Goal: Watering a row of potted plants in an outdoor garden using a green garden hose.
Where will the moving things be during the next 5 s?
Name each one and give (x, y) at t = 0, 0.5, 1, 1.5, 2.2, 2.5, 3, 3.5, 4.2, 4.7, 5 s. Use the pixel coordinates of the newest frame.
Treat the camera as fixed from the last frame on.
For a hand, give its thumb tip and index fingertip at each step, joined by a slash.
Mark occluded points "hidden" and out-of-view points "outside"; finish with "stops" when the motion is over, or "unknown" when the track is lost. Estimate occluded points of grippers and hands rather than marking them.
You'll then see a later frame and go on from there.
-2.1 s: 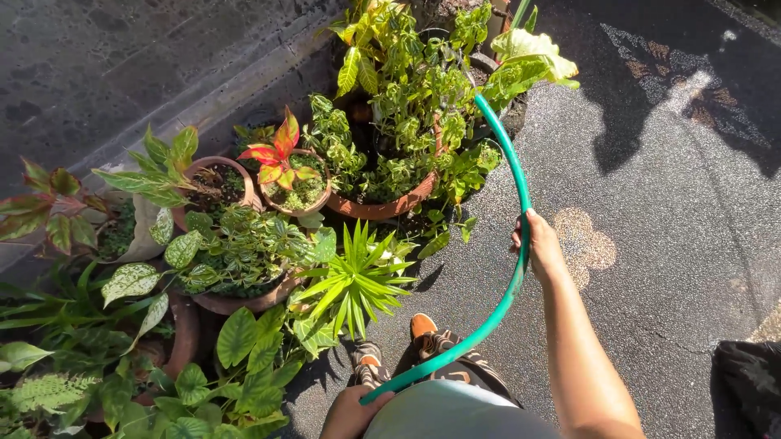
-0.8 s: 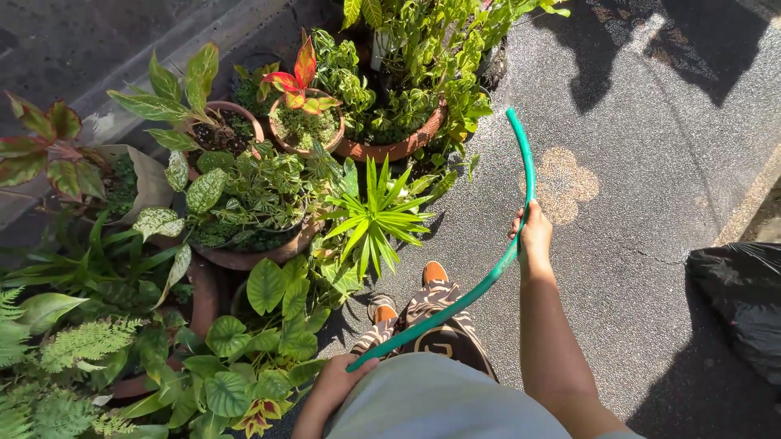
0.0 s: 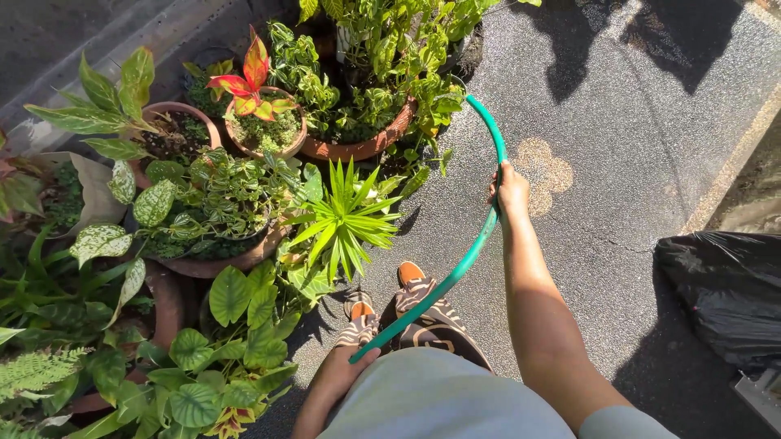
green garden hose: (489, 227) (513, 205) (517, 191) (518, 191) (518, 196) (511, 195) (496, 212) (478, 209) (480, 212) (470, 205) (477, 204)
left hand: (379, 349)/(366, 371) (418, 323)/(399, 345) (433, 311)/(423, 334) (433, 306)/(424, 328) (429, 309)/(420, 331) (428, 309)/(413, 333) (416, 320)/(404, 343) (402, 325)/(394, 347) (396, 328)/(382, 352) (392, 328)/(388, 344) (394, 324)/(387, 344)
right hand: (506, 161)/(494, 176) (520, 146)/(509, 160) (520, 134)/(511, 150) (518, 134)/(510, 149) (521, 146)/(512, 158) (502, 139)/(495, 155) (485, 156)/(479, 173) (467, 151)/(462, 168) (472, 154)/(465, 171) (461, 145)/(455, 162) (470, 142)/(464, 159)

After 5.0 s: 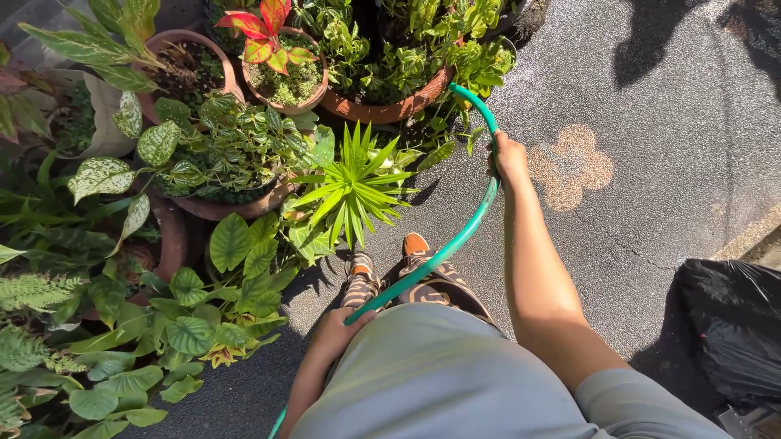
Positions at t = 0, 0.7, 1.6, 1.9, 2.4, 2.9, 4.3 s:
green garden hose: (488, 204) (487, 202) (497, 202) (500, 199) (493, 207) (486, 206) (465, 183)
left hand: (375, 312)/(366, 327) (374, 314)/(370, 323) (367, 315)/(359, 330) (366, 315)/(354, 330) (359, 322)/(351, 336) (353, 324)/(344, 320) (357, 311)/(348, 305)
right hand: (498, 131)/(486, 148) (495, 133)/(484, 150) (512, 124)/(499, 144) (517, 120)/(504, 146) (503, 133)/(491, 150) (490, 129)/(480, 151) (450, 102)/(446, 123)

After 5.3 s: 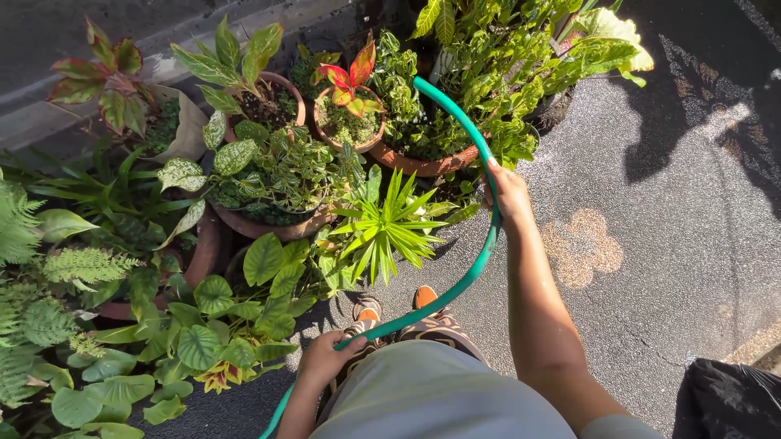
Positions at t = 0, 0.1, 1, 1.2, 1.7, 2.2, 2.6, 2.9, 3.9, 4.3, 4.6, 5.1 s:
green garden hose: (493, 232) (490, 232) (497, 236) (497, 238) (498, 240) (505, 241) (505, 231) (501, 241) (504, 238) (507, 235) (513, 239) (519, 244)
left hand: (364, 337)/(348, 349) (362, 339)/(336, 356) (369, 341)/(356, 346) (371, 344)/(350, 360) (370, 347)/(349, 363) (372, 344)/(361, 358) (368, 343)/(356, 350) (369, 347)/(356, 349) (372, 346)/(358, 347) stops
right hand: (489, 162)/(483, 181) (486, 161)/(478, 183) (497, 167)/(487, 188) (497, 173)/(486, 194) (501, 176)/(490, 198) (513, 177)/(500, 196) (527, 175)/(507, 190) (518, 177)/(502, 196) (542, 180)/(524, 194) (547, 175)/(525, 189) (556, 186)/(533, 200) (570, 193)/(542, 205)

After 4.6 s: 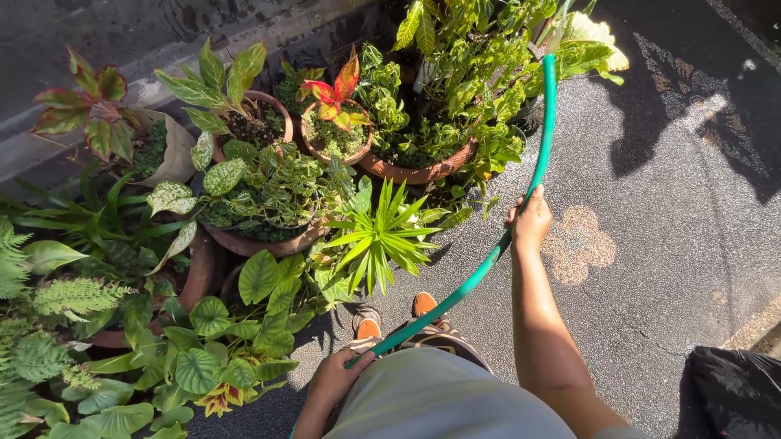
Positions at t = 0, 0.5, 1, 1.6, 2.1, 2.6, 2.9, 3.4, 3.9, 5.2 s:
green garden hose: (504, 241) (510, 246) (520, 267) (529, 276) (520, 265) (517, 249) (513, 244) (505, 226) stops
left hand: (374, 353)/(367, 359) (370, 354)/(363, 359) (372, 360)/(349, 378) (375, 356)/(361, 373) (369, 360)/(358, 378) (371, 358)/(363, 370) (375, 358)/(368, 357) (380, 351)/(375, 359) (377, 347)/(355, 367) (365, 352)/(358, 371)
right hand: (542, 187)/(521, 201) (556, 192)/(529, 206) (560, 214)/(537, 228) (584, 231)/(556, 238) (562, 214)/(539, 227) (560, 199)/(535, 210) (547, 181)/(530, 198) (538, 147)/(520, 163) (541, 139)/(523, 158) (537, 162)/(519, 176)

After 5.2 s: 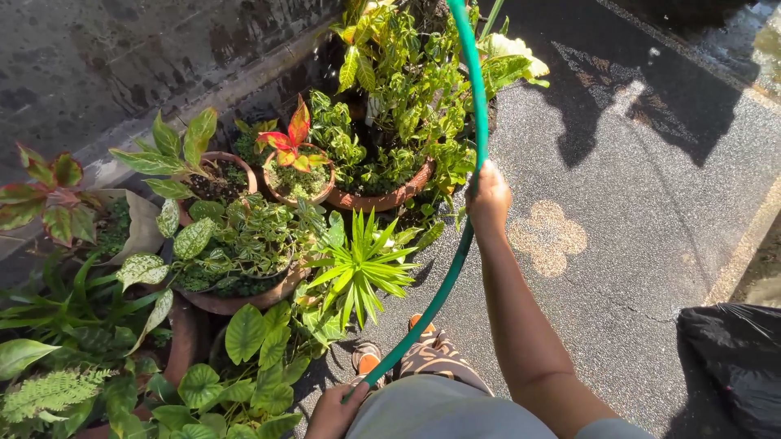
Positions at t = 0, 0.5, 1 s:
green garden hose: (470, 228) (470, 255) (450, 277)
left hand: (367, 382)/(364, 405) (366, 403)/(358, 413) (357, 430)/outside
right hand: (485, 166)/(474, 181) (471, 188)/(468, 209) (440, 214)/(435, 236)

